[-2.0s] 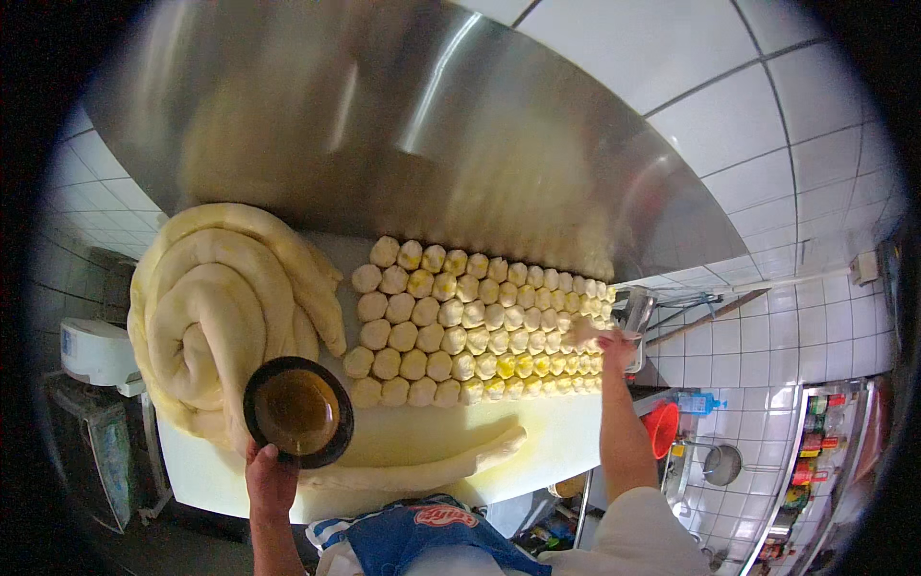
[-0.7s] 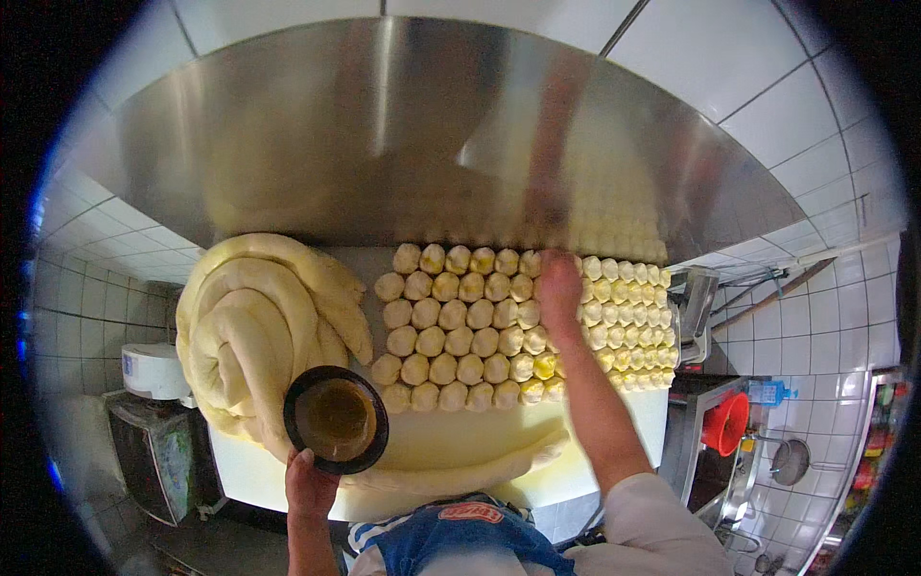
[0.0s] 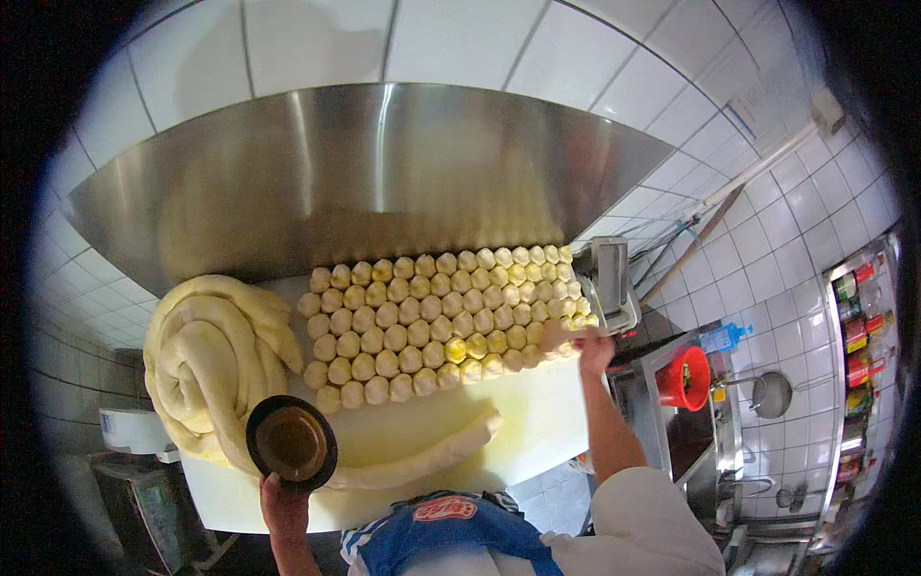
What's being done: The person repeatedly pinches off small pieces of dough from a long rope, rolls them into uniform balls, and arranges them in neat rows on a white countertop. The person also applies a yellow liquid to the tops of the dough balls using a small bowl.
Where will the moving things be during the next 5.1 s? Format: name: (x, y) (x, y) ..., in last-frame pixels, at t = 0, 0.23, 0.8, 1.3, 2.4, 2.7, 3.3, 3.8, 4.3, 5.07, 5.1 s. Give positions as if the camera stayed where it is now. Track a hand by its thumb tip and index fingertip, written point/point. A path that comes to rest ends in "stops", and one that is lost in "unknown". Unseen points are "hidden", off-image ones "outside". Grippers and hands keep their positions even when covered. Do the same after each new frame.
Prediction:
small black bowl: (291, 444) (339, 430) (543, 357) (615, 319) (617, 306) stops
pastry brush: (567, 337) (534, 338) (601, 336) (629, 328) (622, 314) stops
long dough rope: (403, 469) (403, 469) (403, 469) (403, 469) (350, 474) (339, 473) (279, 484) (274, 482) (271, 486) (284, 498) (284, 497)
dough ball: hidden hidden hidden hidden hidden hidden hidden hidden (340, 447) (329, 280) (329, 280)
left hand: (273, 476)/(274, 451) (316, 466)/(323, 444) (518, 375)/(517, 363) (586, 347)/(570, 336) (244, 436)/(217, 442) (240, 446)/(220, 438) (399, 476)/(386, 437) (405, 456)/(396, 423) (406, 422)/(402, 418) (410, 442)/(390, 414) (408, 448)/(388, 415)
right hand: (585, 326)/(577, 330) (531, 355)/(529, 349) (621, 336)/(608, 335) (619, 340)/(616, 335) (590, 371)/(585, 364) (476, 420)/(493, 411) (405, 427)/(404, 426) (403, 432)/(403, 429) (339, 416)/(349, 403) (347, 342)/(372, 327) (356, 371)/(380, 361)

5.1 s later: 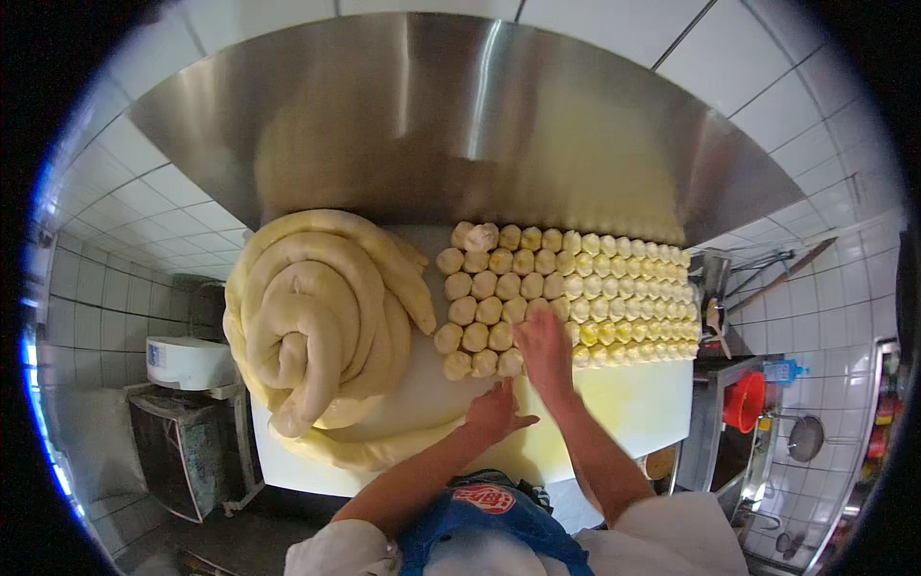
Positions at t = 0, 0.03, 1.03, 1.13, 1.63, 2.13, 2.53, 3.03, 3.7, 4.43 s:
long dough rope: (367, 455) (366, 457) (361, 451) (366, 444) (350, 466) (353, 456) (381, 437) (356, 467) (391, 448) (375, 464)
dough ball: hidden hidden (527, 243) (509, 243) stops
dough ball: hidden hidden hidden hidden hidden (480, 409) (533, 242) stops
dough ball: hidden hidden hidden hidden hidden hidden hidden hidden (579, 279) (552, 239)
left hand: (527, 414)/(511, 383) (526, 420)/(511, 385) (496, 409)/(490, 400) (498, 411)/(491, 399) (502, 434)/(493, 393) (517, 399)/(513, 390) (500, 404)/(496, 388) (510, 430)/(506, 396) (523, 401)/(516, 393) (522, 432)/(520, 392)
right hand: (501, 308)/(527, 296) (502, 338)/(525, 331) (519, 248)/(529, 242) (504, 240)/(514, 233) (491, 400)/(495, 395) (502, 380)/(507, 370) (524, 243)/(540, 238) (510, 404)/(507, 402) (569, 276)/(587, 270) (523, 403)/(522, 401)

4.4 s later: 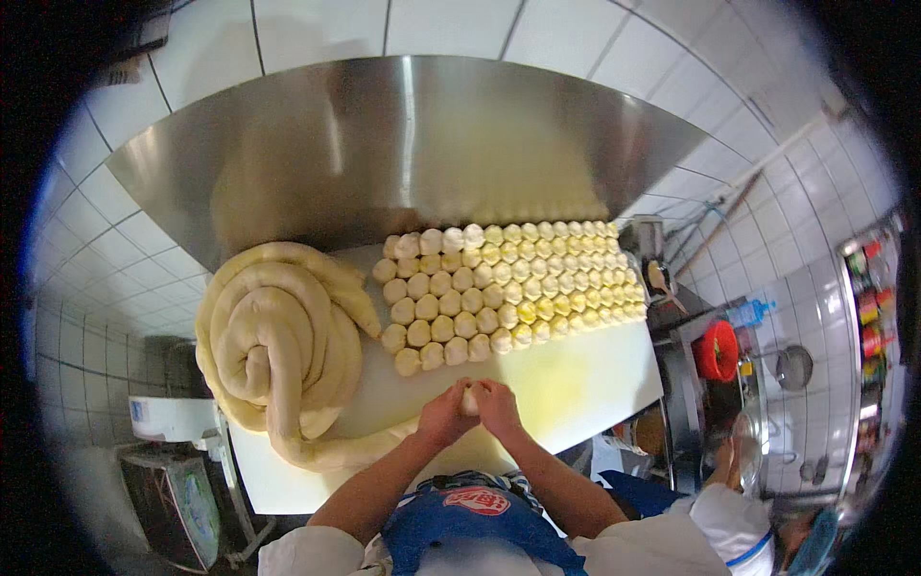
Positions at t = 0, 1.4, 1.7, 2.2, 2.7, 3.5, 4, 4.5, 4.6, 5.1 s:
long dough rope: (338, 454) (337, 450) (351, 446) (347, 451) (353, 451) (353, 442) stops
dough ball: (469, 399) (492, 234) stops
dough ball: hidden hidden hidden (529, 250) (511, 233) stops
dough ball: hidden hidden hidden hidden hidden (525, 293) (530, 232) stops
left hand: (483, 417)/(471, 379) (491, 421)/(478, 372) (508, 407)/(500, 394) (480, 398)/(470, 391) (489, 406)/(474, 374) (483, 399)/(473, 386) (490, 402)/(473, 384) (494, 415)/(488, 391) (497, 410)/(491, 397) (479, 403)/(467, 390)
right hand: (476, 388)/(477, 389) (481, 389)/(482, 389) (511, 386)/(513, 388) (521, 251)/(534, 243) (471, 350)/(487, 342) (512, 293)/(521, 285) (525, 235)/(535, 238) (495, 387)/(494, 386) (501, 388)/(501, 388) (552, 250)/(563, 242)

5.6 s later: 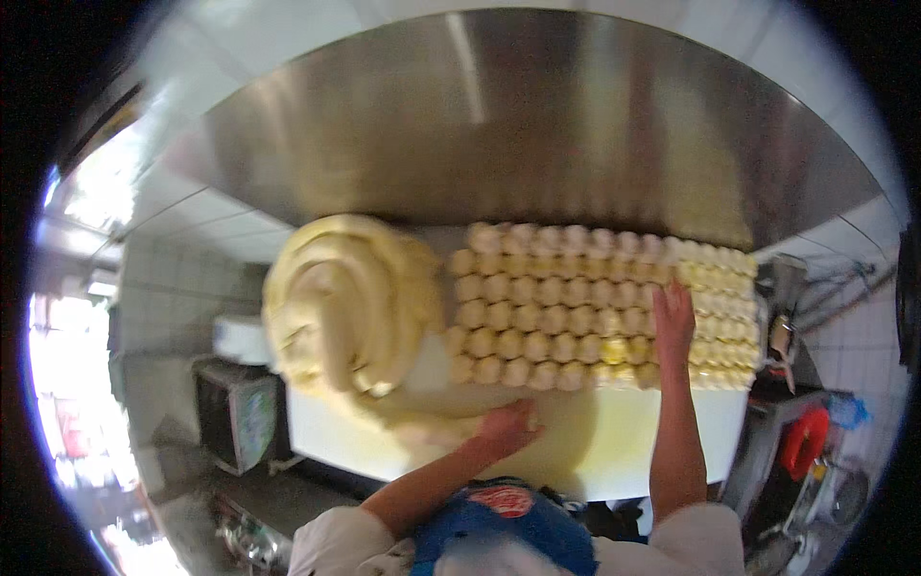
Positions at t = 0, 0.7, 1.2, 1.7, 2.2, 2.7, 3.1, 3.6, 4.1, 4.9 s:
long dough rope: (403, 425) (406, 426) (478, 464) (472, 473) (456, 468) (484, 470) (465, 476) (458, 465) (463, 472) (448, 472)
dough ball: hidden hidden hidden hidden (634, 421) (677, 249) (689, 252) stops
left hand: (537, 433)/(529, 410) (352, 354)/(322, 327) (466, 482)/(450, 473) (637, 431)/(637, 401) (646, 419)/(645, 402) (640, 417)/(634, 407) (646, 439)/(642, 403) (638, 422)/(637, 406) (619, 417)/(610, 406) (626, 433)/(624, 407)
right hand: (649, 299)/(663, 289) (512, 441)/(521, 426) (644, 421)/(634, 420) (650, 408)/(644, 405) (650, 400)/(651, 392) (676, 245)/(679, 242) (640, 400)/(650, 396) (646, 416)/(644, 417) (701, 258)/(710, 249) (637, 413)/(637, 413)

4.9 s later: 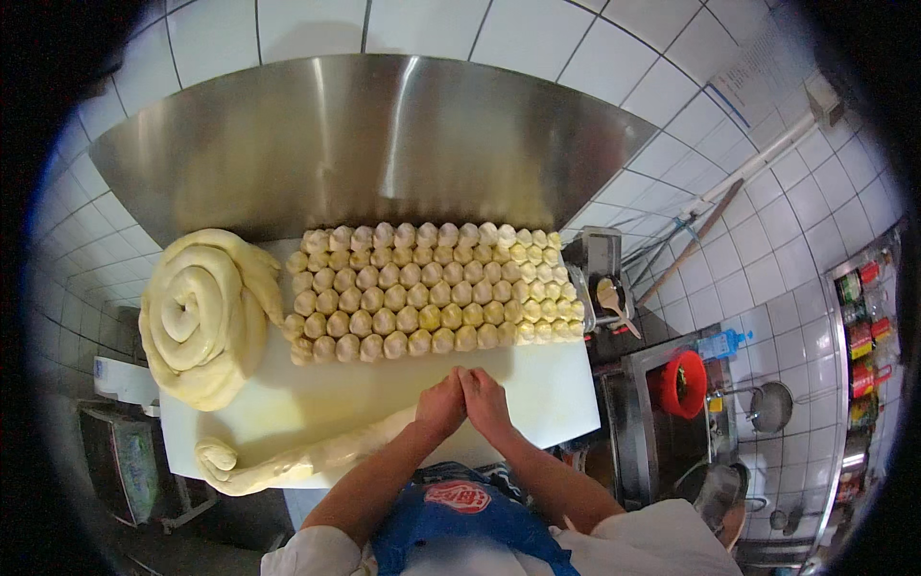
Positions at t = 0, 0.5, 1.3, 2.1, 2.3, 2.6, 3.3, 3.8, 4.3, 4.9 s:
long dough rope: (309, 461) (308, 461) (299, 462) (305, 455) (308, 448) (299, 457) (287, 467) (300, 448) (294, 461) (276, 468)
dough ball: hidden (536, 255) (524, 235) stops
dough ball: hidden hidden hidden hidden hidden hidden (411, 389) (554, 247) (556, 240) (556, 240)
left hand: (468, 396)/(458, 373) (445, 388)/(437, 384) (443, 411)/(429, 379) (431, 392)/(419, 376) (431, 395)/(418, 384) (440, 402)/(421, 372) (416, 380)/(409, 373) (407, 400)/(396, 388) (426, 408)/(405, 374) (413, 395)/(409, 387)
right hand: (468, 369)/(471, 374) (525, 257)/(539, 251) (430, 385)/(435, 386) (542, 250)/(550, 244) (532, 243)/(545, 240) (449, 340)/(456, 342) (443, 338)/(450, 335) (551, 246)/(554, 246) (418, 374)/(420, 367) (413, 372)/(422, 376)

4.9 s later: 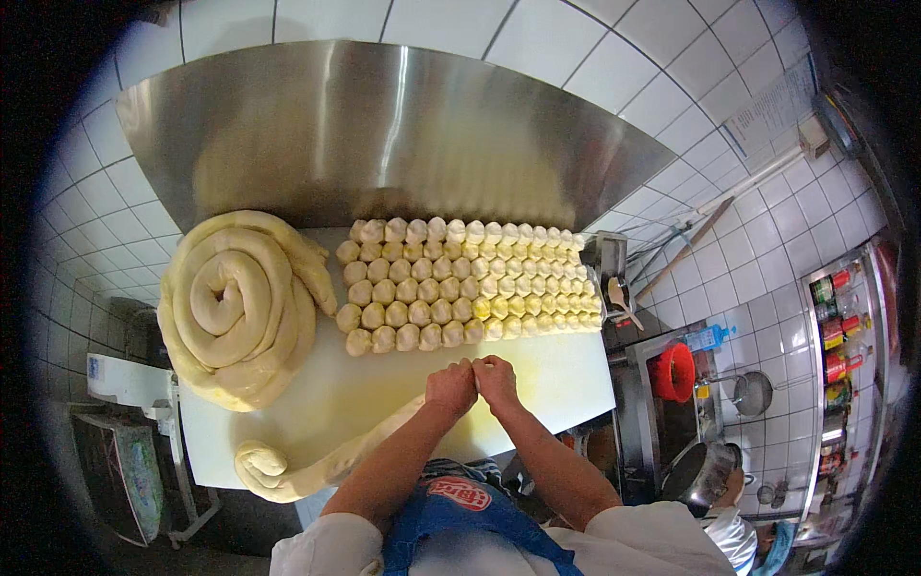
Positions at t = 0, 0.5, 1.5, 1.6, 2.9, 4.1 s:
long dough rope: (328, 467) (321, 486) (305, 477) (305, 478) (313, 474) (324, 469)
dough ball: hidden (384, 264) (361, 252) stops
dough ball: hidden hidden (449, 395) (451, 393) (384, 249) (384, 249)
left hand: (468, 381)/(462, 374) (460, 390)/(454, 383) (461, 400)/(449, 364) (462, 398)/(451, 365) (458, 399)/(439, 370) (443, 390)/(435, 378)
right hand: (473, 358)/(477, 362) (383, 266)/(396, 255) (458, 377)/(458, 379) (459, 377)/(460, 379) (424, 342)/(440, 340) (395, 261)/(409, 257)

